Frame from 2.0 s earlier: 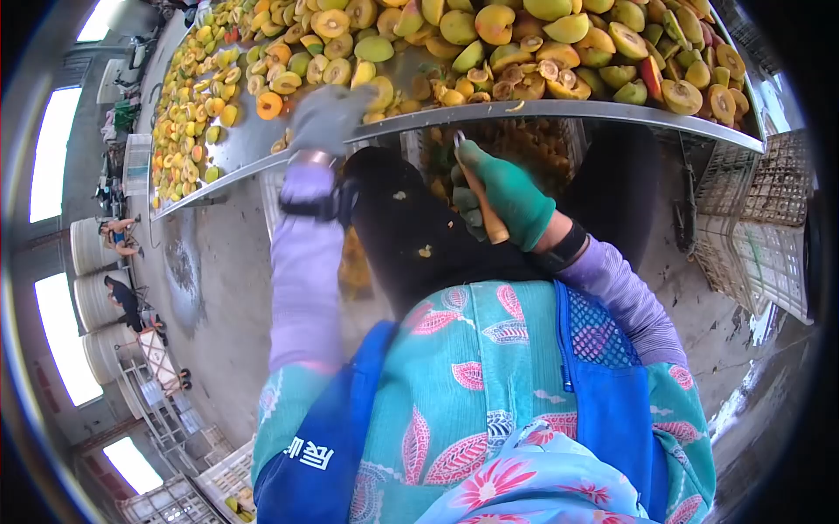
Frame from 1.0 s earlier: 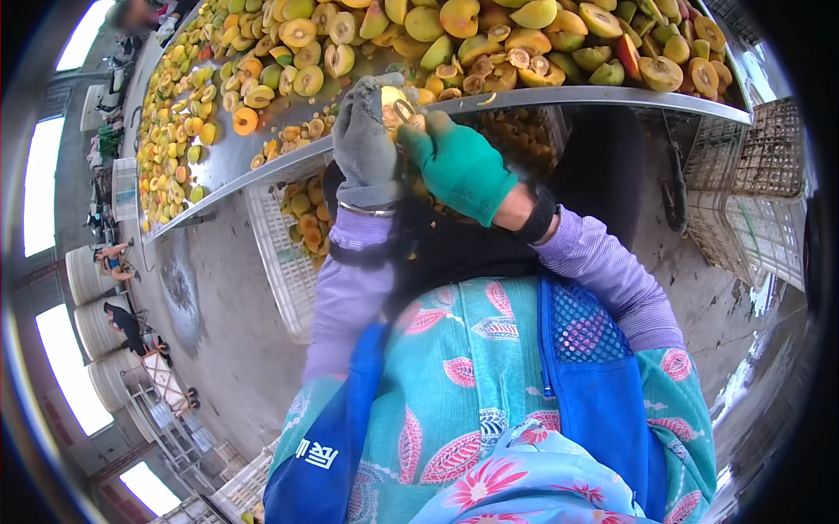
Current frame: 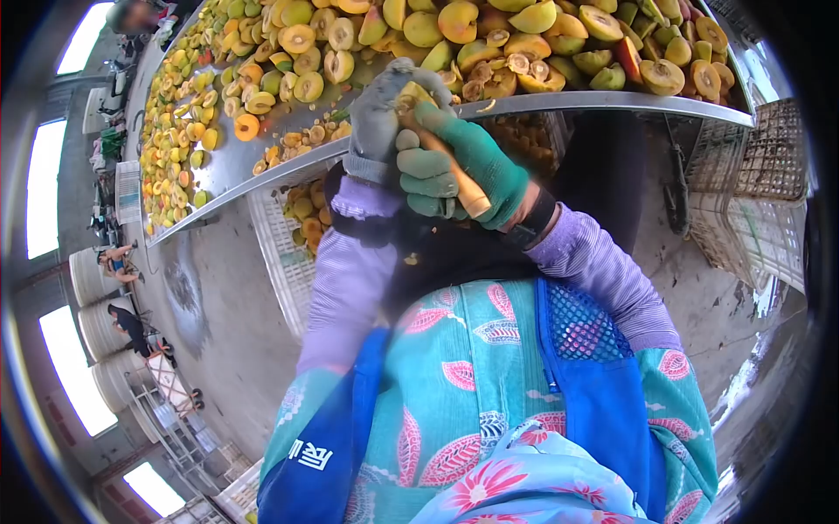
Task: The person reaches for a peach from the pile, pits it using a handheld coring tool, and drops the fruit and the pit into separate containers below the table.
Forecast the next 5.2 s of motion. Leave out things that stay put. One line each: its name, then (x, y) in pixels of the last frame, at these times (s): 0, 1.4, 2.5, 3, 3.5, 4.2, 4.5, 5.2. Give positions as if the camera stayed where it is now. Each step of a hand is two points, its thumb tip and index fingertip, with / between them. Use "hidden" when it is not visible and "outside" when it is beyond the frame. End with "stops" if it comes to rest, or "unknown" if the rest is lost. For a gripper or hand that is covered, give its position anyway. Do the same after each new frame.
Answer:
wooden-handled coring tool: (443, 160) (403, 126) (432, 156) (419, 119) (395, 133) (420, 187) (414, 166) (393, 93)
yellow peach half: (338, 65) (384, 116) (325, 139) hidden hidden hidden hidden hidden
yellow peach half: (309, 86) (309, 86) hidden (300, 110) (381, 116) (397, 111) (335, 133) hidden
yellow peach half: hidden (345, 62) (345, 62) (345, 62) (345, 62) (345, 62) (345, 62) (364, 84)
left hand: (401, 66)/(432, 79) (362, 93)/(389, 90) (311, 123)/(337, 121) (313, 108)/(309, 95) (358, 98)/(376, 92) (386, 83)/(395, 79) (318, 114)/(347, 111) (358, 80)/(353, 63)
right hand: (421, 108)/(411, 145) (391, 142)/(421, 140) (420, 110)/(414, 153) (394, 117)/(410, 130) (382, 148)/(410, 144) (384, 131)/(383, 163) (394, 119)/(396, 159) (384, 105)/(409, 102)

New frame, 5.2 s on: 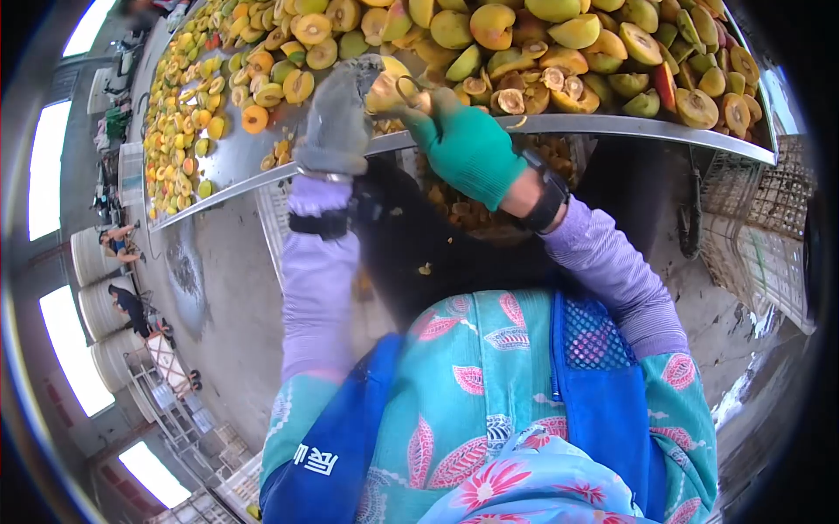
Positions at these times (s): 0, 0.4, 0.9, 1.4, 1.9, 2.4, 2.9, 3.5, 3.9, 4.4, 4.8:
wooden-handled coring tool: (421, 103) (427, 126) (436, 132) (443, 129) (438, 135) (443, 141) (469, 216) (441, 227) (420, 231) (401, 206) (469, 184)
yellow peach half: (387, 88) (418, 103) (413, 116) (435, 104) (419, 123) (436, 127) (445, 142) (415, 143) (392, 150) (372, 138) hidden
left hand: (380, 82)/(375, 63) (389, 77)/(405, 74) (415, 103)/(419, 80) (435, 101)/(436, 70) (415, 103)/(432, 85) (434, 124)/(433, 97) (459, 114)/(453, 105) (433, 118)/(450, 118) (398, 119)/(398, 103) (349, 97)/(383, 105) (263, 114)/(261, 118)
right hand: (411, 116)/(437, 113) (413, 142)/(440, 141) (421, 142)/(439, 139) (424, 134)/(432, 146) (427, 154)/(454, 144) (426, 150)/(430, 160) (423, 169)/(429, 191) (414, 156)/(398, 202) (370, 170)/(381, 214) (370, 162)/(387, 199) (453, 132)/(442, 170)

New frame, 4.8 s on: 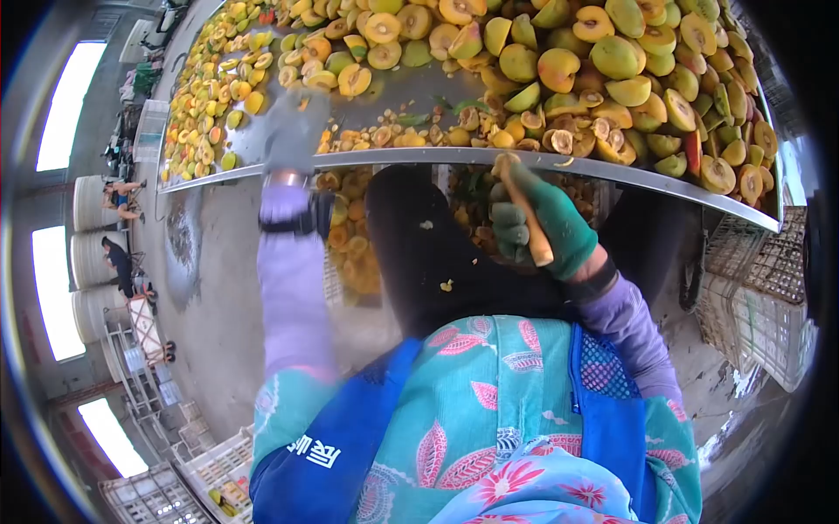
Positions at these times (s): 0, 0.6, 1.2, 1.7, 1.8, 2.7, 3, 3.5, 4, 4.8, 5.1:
wooden-handled coring tool: (522, 208) (467, 165) (483, 169) (489, 245) (493, 227) (503, 225) (499, 233) (518, 218) (507, 208) (486, 164) (501, 226)
yellow peach half: (354, 80) (432, 132) (481, 150) (496, 147) (504, 147) (503, 146) (505, 144) (491, 139) hidden hidden hidden
orange peach half: (302, 103) (302, 103) (302, 103) (302, 103) (302, 103) (302, 103) (302, 103) (302, 103) (300, 98) (477, 142) (482, 146)
left hand: (323, 97)/(318, 100) (431, 130)/(434, 105) (450, 123)/(468, 121) (491, 118)/(499, 115) (509, 121)/(515, 121) (499, 126)/(508, 119) (497, 103)/(516, 106) (465, 97)/(503, 108) (301, 105)/(287, 92) (456, 116)/(472, 111) (458, 121)/(482, 121)
right hand: (516, 158)/(500, 190) (459, 178)/(479, 180) (468, 184)/(484, 186) (477, 171)/(458, 208) (482, 164)/(462, 199) (488, 161)/(464, 188) (486, 160)/(476, 184) (510, 161)/(505, 204) (500, 158)/(482, 188) (474, 172)/(491, 179) (485, 176)/(470, 219)

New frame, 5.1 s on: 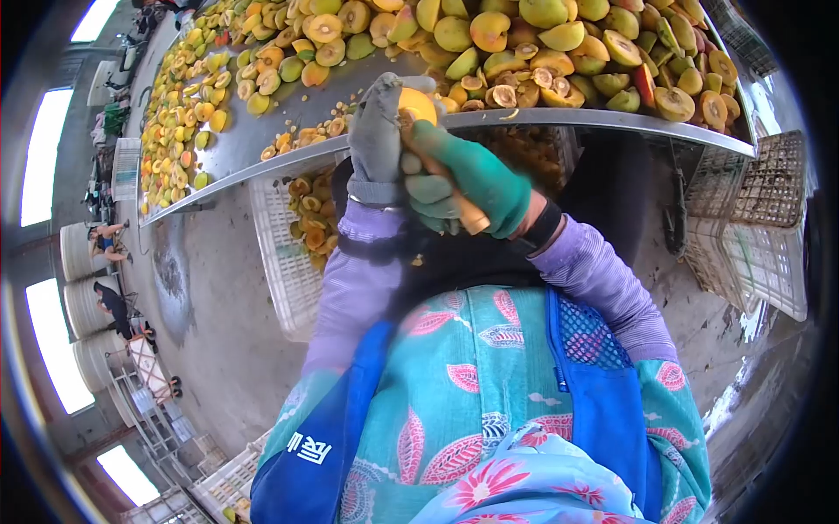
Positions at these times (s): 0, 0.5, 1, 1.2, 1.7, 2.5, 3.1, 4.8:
wooden-handled coring tool: (443, 174) (448, 160) (405, 110) (425, 120) (420, 135) (474, 156) (476, 150) (455, 189)
yellow peach half: (315, 73) (345, 86) (375, 100) (407, 105) (413, 113) (388, 109) hidden hidden
yellow peach half: hidden hidden hidden (338, 72) (338, 72) (338, 72) (318, 84) (433, 120)
left hand: (389, 88)/(414, 85) (324, 71)/(300, 66) (377, 96)/(380, 77) (419, 105)/(411, 84) (382, 83)/(413, 86) (358, 86)/(397, 80) (323, 76)/(332, 68) (423, 84)/(450, 108)
right hand: (419, 129)/(411, 172) (436, 112)/(421, 149) (397, 121)/(416, 126) (414, 127)/(430, 139) (406, 138)/(411, 156) (457, 111)/(464, 149) (463, 106)/(456, 143) (430, 131)/(427, 167)

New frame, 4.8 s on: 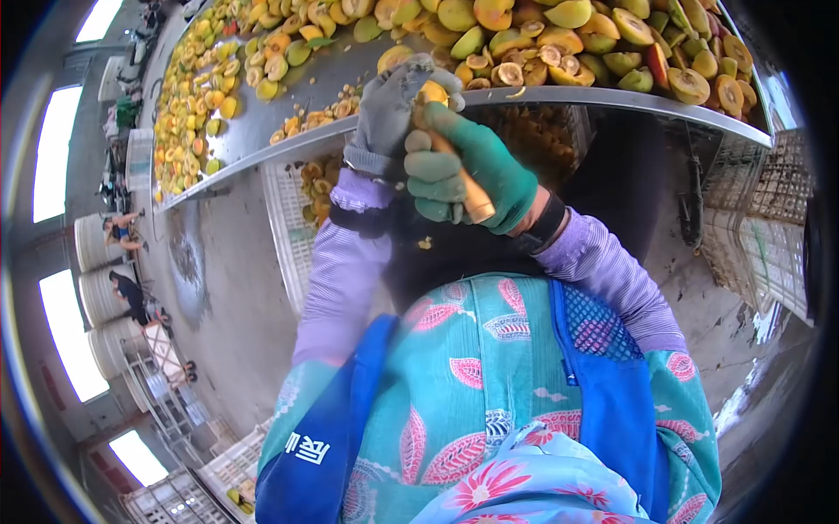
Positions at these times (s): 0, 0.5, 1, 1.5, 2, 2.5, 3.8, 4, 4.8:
wooden-handled coring tool: (454, 165) (467, 159) (429, 96) (449, 102) (457, 109) (462, 156) (537, 66) (536, 41) (486, 25)
yellow peach half: (395, 60) (395, 60) (418, 81) (438, 83) (453, 86) (470, 81) hidden hidden hidden
bunch of peach pits and scraps: (321, 117) (321, 117) (321, 117) (321, 117) (321, 117) (321, 117) (404, 82) (460, 73) (458, 67)
left hand: (420, 60)/(450, 84) (353, 87)/(341, 83) (429, 85)/(427, 57) (412, 60)/(432, 59) (442, 55)/(444, 54) (462, 62)/(471, 54) (397, 63)/(379, 68) (451, 49)/(443, 49) (467, 64)/(450, 56)
right hand: (428, 107)/(424, 142) (461, 110)/(454, 139) (419, 102)/(438, 112) (429, 108)/(443, 116) (440, 108)/(439, 122) (452, 86)/(433, 122) (530, 22)/(522, 50) (518, 17)/(525, 34) (474, 25)/(498, 39)

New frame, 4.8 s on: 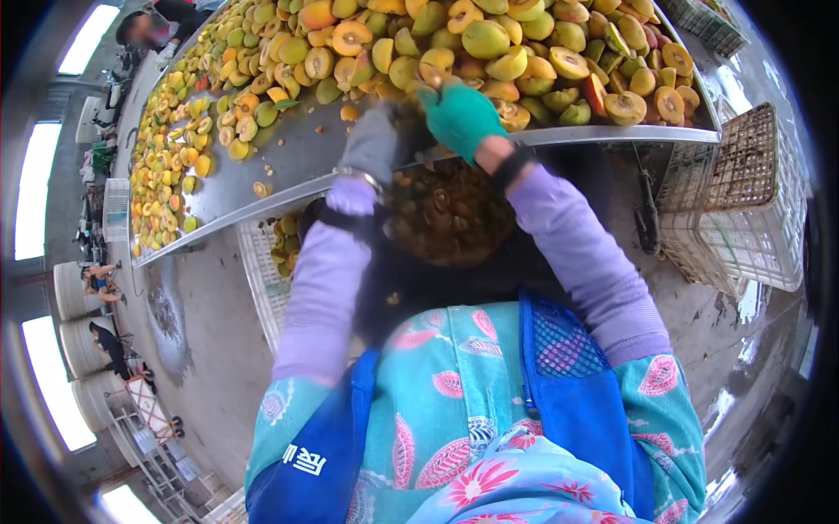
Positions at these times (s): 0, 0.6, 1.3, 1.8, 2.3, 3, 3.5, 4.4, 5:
wooden-handled coring tool: (433, 86) (495, 108) (429, 133) (416, 164) (426, 246) (418, 232) (407, 256) (448, 197) (398, 173)
yellow peach half: hidden (450, 122) (410, 119) (406, 145) (413, 164) (411, 157) (386, 188) hidden hidden
left hand: (418, 124)/(403, 116) (425, 104)/(405, 83) (410, 115)/(412, 91) (377, 136)/(396, 124) (404, 131)/(415, 137) (393, 128)/(415, 134) (353, 164)/(396, 164) (369, 89)/(343, 68) (319, 154)/(339, 125)
right hand: (421, 89)/(444, 97) (487, 73)/(475, 94) (425, 144)/(449, 150) (407, 176)/(425, 180) (400, 182)/(396, 212) (399, 182)/(387, 218) (388, 207)/(383, 244) (438, 154)/(434, 188) (384, 179)/(398, 184)

